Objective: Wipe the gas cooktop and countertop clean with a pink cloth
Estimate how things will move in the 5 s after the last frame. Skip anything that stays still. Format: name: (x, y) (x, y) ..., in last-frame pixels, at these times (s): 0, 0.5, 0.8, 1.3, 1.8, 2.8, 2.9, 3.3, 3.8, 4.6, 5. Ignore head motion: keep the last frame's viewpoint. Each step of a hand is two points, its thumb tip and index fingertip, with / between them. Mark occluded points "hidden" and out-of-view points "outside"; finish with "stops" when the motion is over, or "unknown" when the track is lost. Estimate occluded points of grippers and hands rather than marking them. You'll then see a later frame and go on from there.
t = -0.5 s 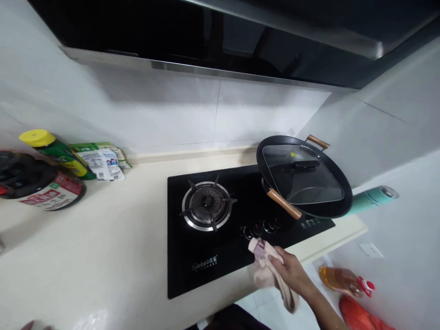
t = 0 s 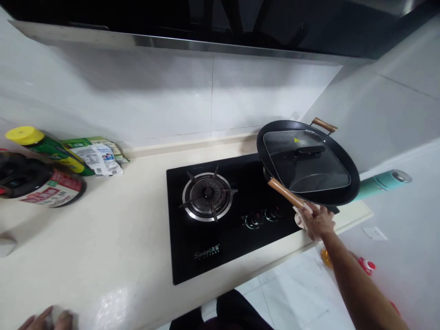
pink cloth: (307, 218) (269, 243) (210, 257) (192, 278) (213, 257) (293, 236) (295, 235) (182, 294) (202, 252) (154, 278) (158, 259)
right hand: (304, 206)/(307, 204) (265, 243)/(269, 235) (208, 271)/(209, 255) (203, 269)/(203, 253) (202, 258)/(219, 237) (293, 232)/(301, 223) (293, 232)/(305, 226) (175, 318)/(177, 295) (196, 256)/(206, 237) (191, 248)/(190, 245) (224, 233)/(235, 222)

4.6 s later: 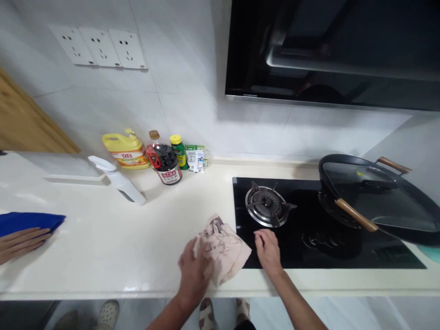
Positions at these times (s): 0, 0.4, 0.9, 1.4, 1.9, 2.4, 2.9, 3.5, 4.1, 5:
pink cloth: (223, 250) (223, 239) (223, 186) (221, 170) (212, 190) (170, 222) (173, 223) (217, 182) (224, 261) (208, 225)
left hand: (206, 259)/(205, 243) (234, 257)/(234, 241) (239, 190)/(232, 181) (232, 176)/(229, 170) (215, 200)/(216, 191) (173, 228)/(171, 217) (186, 230)/(182, 219) (229, 188)/(226, 181) (230, 296)/(228, 265) (216, 236)/(211, 223)
right hand: (256, 236)/(252, 235) (281, 238)/(289, 232) (281, 237)/(288, 233) (280, 239)/(287, 235) stops

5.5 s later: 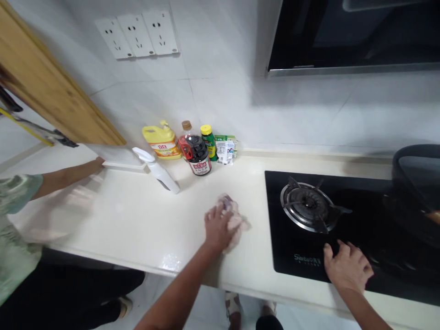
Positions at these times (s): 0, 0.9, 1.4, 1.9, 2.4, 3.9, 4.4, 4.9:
pink cloth: (230, 221) (210, 262) (157, 263) (170, 264) (271, 282) outside outside outside
left hand: (236, 226)/(233, 213) (222, 280)/(216, 262) (147, 277)/(159, 260) (177, 276)/(171, 261) (273, 293)/(274, 277) (252, 246)/(241, 236) unknown
right hand: (329, 246)/(339, 243) (330, 246)/(343, 246) (330, 247)/(342, 244) (330, 246)/(341, 245) (330, 258)/(327, 250) outside unknown

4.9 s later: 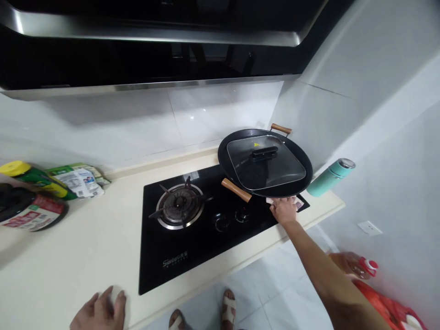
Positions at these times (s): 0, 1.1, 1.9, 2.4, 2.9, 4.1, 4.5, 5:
pink cloth: (285, 203) (259, 233) (264, 216) (240, 207) hidden (203, 275) (236, 224) (238, 218)
left hand: (121, 290)/(112, 288) (117, 295)/(113, 290) (116, 301)/(114, 294) stops
right hand: (274, 205)/(273, 199) (253, 234)/(250, 224) (262, 211)/(266, 201) (241, 204)/(237, 200) unknown

